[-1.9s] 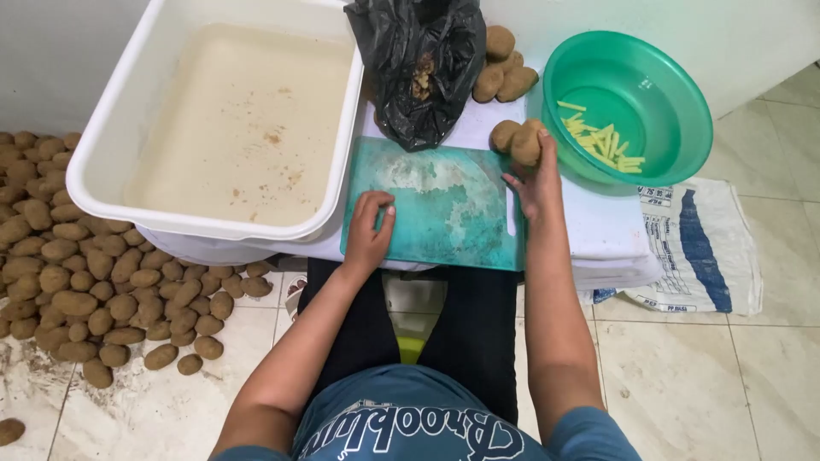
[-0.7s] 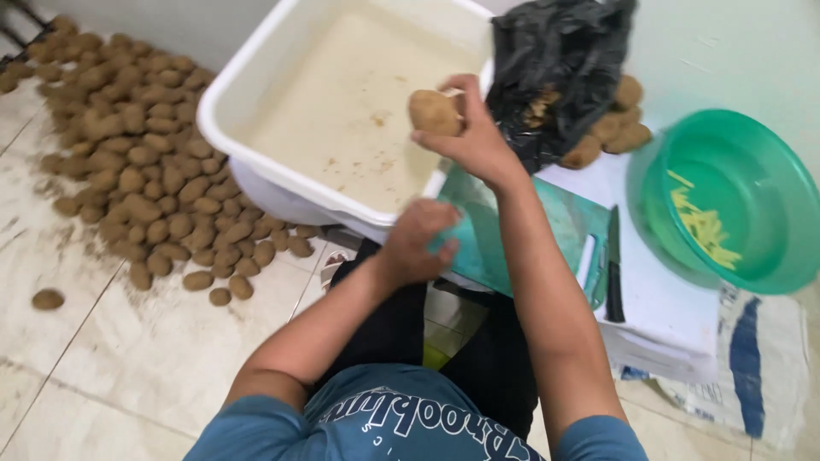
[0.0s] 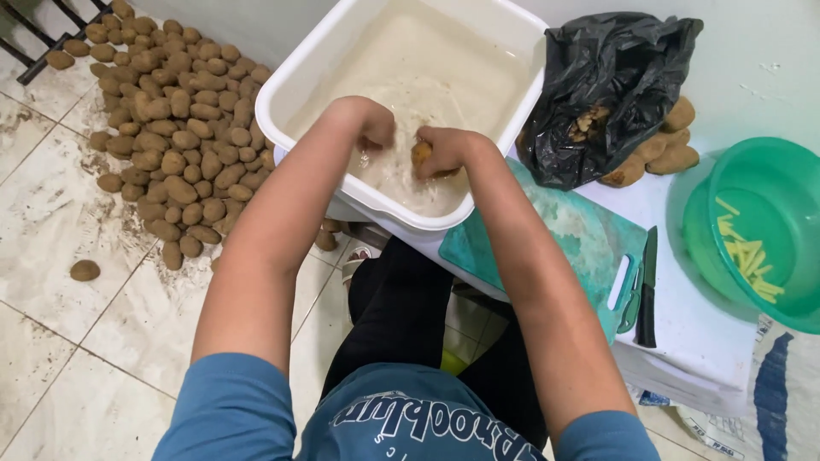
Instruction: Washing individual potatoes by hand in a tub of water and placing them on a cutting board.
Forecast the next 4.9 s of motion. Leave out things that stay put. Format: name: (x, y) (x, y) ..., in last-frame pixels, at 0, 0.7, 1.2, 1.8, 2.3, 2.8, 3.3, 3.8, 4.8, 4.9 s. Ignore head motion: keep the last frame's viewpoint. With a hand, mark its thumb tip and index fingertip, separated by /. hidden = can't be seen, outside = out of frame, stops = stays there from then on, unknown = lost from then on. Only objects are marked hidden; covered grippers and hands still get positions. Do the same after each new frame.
large oval potato: (423, 155) (427, 142) (431, 112) (466, 96) (468, 75) (439, 131) (437, 116) (456, 109) stops
left hand: (385, 143)/(376, 153) (371, 108)/(361, 108) (433, 27)/(430, 34) (472, 58)/(468, 78) (458, 39)/(478, 53) (388, 120)/(380, 118) (428, 59)/(429, 63) (470, 83)/(458, 92) (462, 63)/(459, 79) (473, 64)/(476, 82)
right hand: (417, 181)/(422, 155) (421, 164)/(430, 139) (415, 106)/(425, 94) (487, 64)/(472, 87) (499, 57)/(465, 76) (425, 109)/(443, 113) (439, 83)/(447, 99) (479, 71)/(457, 85) (494, 54)/(449, 75) (498, 57)/(460, 74)

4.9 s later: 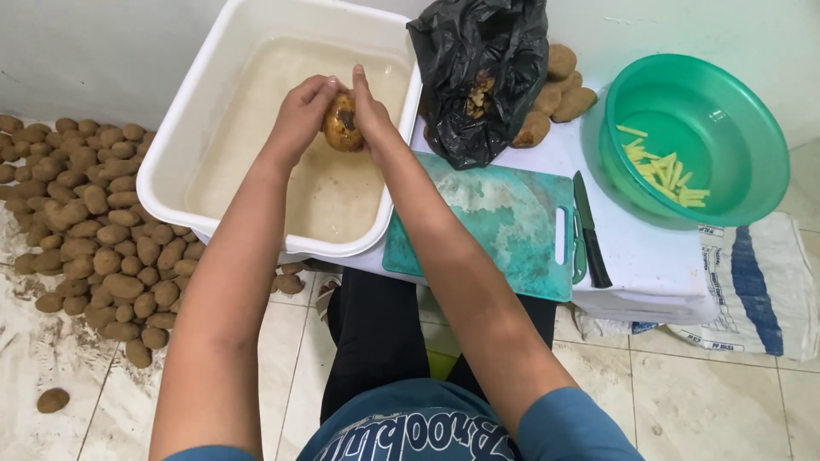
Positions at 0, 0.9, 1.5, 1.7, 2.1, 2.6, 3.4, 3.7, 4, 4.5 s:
large oval potato: (342, 122) (345, 117) (340, 122) (335, 132) (337, 134) (345, 174) (337, 134) (339, 135) (341, 134) (345, 141)
left hand: (335, 80)/(348, 95) (347, 117)/(359, 97) (297, 121)/(287, 122) (309, 169)/(314, 179) (315, 107)/(315, 121) (278, 153)/(279, 173) (333, 115)/(334, 112) (337, 105)/(326, 115) (342, 111)/(343, 106) (335, 115)/(336, 118)
right hand: (357, 66)/(337, 90) (369, 59)/(343, 100) (348, 67)/(339, 93) (339, 85)/(332, 116) (341, 90)/(328, 120) (325, 145)/(342, 160) (347, 80)/(325, 121) (347, 77)/(323, 120) (350, 74)/(327, 117) (348, 78)/(326, 124)

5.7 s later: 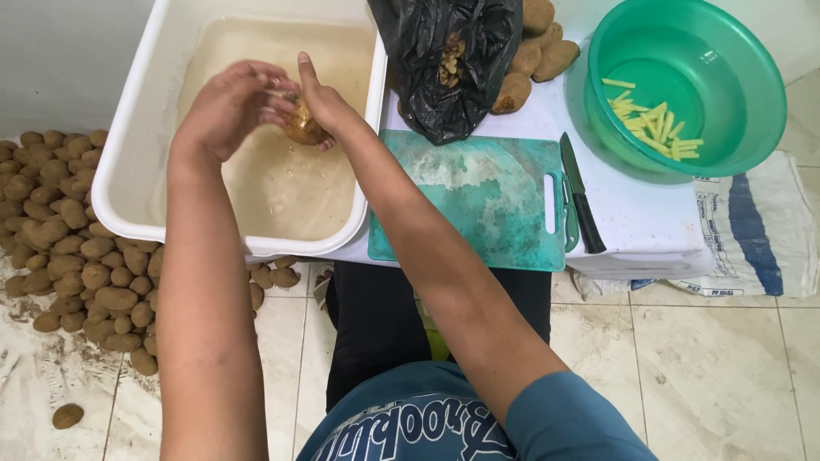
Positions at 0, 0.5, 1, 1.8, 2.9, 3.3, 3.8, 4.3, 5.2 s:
large oval potato: (305, 122) (304, 121) (300, 119) (305, 143) (293, 128) (265, 109) (298, 134) (294, 123) (284, 99)
left hand: (269, 83)/(284, 77) (298, 90)/(292, 102) (278, 77)/(264, 104) (265, 88)/(266, 94) (308, 83)/(310, 126) (252, 88)/(262, 91) (241, 111)/(239, 112) (288, 96)/(293, 107) (259, 67)/(264, 79)
right hand: (304, 53)/(293, 94) (302, 48)/(292, 110) (301, 50)/(298, 117) (286, 120)/(301, 114) (301, 85)/(308, 100) (275, 70)/(269, 96) (290, 147)/(300, 127) (294, 166)/(295, 134) (272, 129)/(288, 87)

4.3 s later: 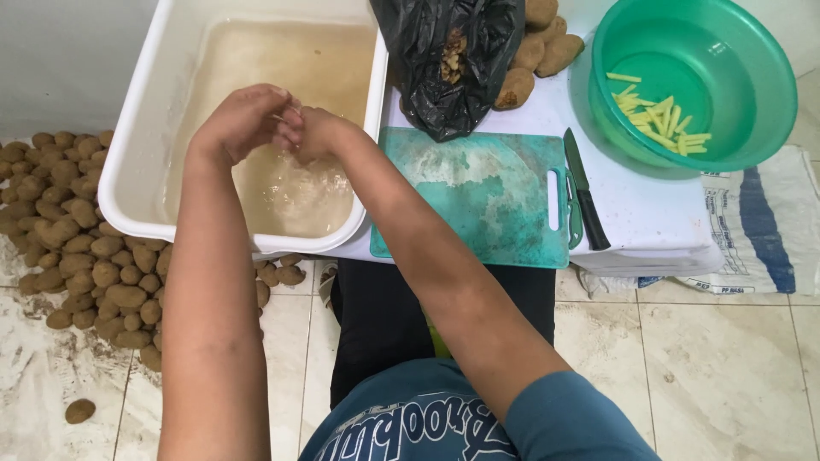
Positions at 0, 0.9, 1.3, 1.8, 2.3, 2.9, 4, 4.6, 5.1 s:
large oval potato: (297, 122) (286, 98) (290, 100) (306, 155) (289, 130) (294, 94) (299, 108) (307, 130) (299, 110)
left hand: (290, 95)/(295, 106) (261, 66)/(266, 78) (283, 83)/(285, 87) (274, 149)/(268, 168) (241, 65)/(238, 72) (309, 96)/(301, 74) (246, 82)/(254, 100) (268, 83)/(297, 102) (306, 102)/(307, 98)
right hand: (298, 165)/(298, 132) (275, 128)/(290, 86) (261, 109)/(293, 92) (320, 187)/(301, 141) (270, 126)/(293, 115) (315, 75)/(305, 88) (300, 69)/(299, 83) (304, 88)/(303, 103) (301, 57)/(296, 86)

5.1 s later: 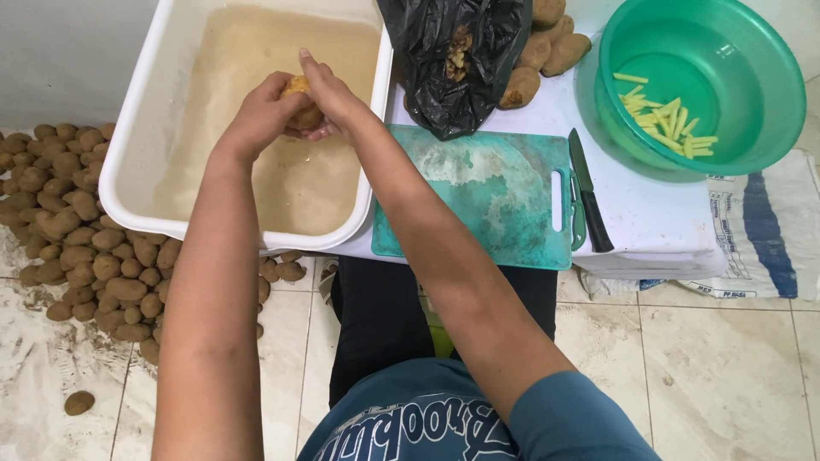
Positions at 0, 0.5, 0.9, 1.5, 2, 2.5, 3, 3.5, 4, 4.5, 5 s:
large oval potato: (301, 104) (306, 110) (285, 107) (306, 146) (289, 109) (284, 88) (290, 102) (300, 80) stops
left hand: (308, 95)/(309, 92) (312, 74)/(308, 98) (267, 72)/(286, 96) (262, 129)/(263, 141) (258, 69)/(253, 64) (258, 56)/(262, 83) (253, 55)/(274, 103) (314, 78)/(292, 85) (307, 87)/(296, 72) (308, 95)/(299, 68) (303, 102)/(299, 71)
right hand: (303, 49)/(298, 79) (310, 44)/(302, 72) (278, 83)/(280, 96) (302, 167)/(313, 109) (282, 71)/(285, 111) (305, 64)/(298, 107) (279, 53)/(268, 83) (311, 50)/(309, 79) (315, 50)/(309, 79) (316, 46)/(306, 74) (315, 45)/(301, 71)

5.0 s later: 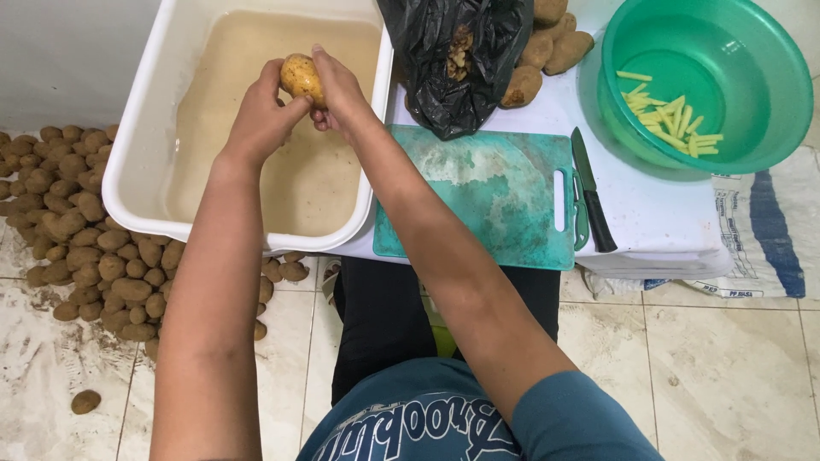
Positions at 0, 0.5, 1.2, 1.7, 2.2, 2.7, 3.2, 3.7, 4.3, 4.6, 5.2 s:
large oval potato: (302, 79) (302, 78) (302, 87) (300, 100) (296, 94) (304, 94) (290, 97) (264, 93) (257, 80) (256, 80) (308, 85)
left hand: (304, 101)/(300, 70) (303, 100)/(302, 71) (239, 140)/(230, 138) (264, 88)/(276, 74) (249, 138)/(244, 135) (272, 71)/(296, 77) (304, 93)/(298, 81) (240, 72)/(261, 84) (232, 44)/(247, 62) (229, 44)/(242, 63) (281, 62)/(282, 61)
right hand: (316, 45)/(303, 70) (315, 44)/(301, 70) (317, 49)/(305, 73) (310, 63)/(305, 86) (306, 59)/(300, 91) (309, 63)/(303, 93) (306, 91)/(292, 104) (254, 84)/(277, 84) (268, 64)/(266, 66) (286, 68)/(265, 64) (305, 28)/(300, 66)

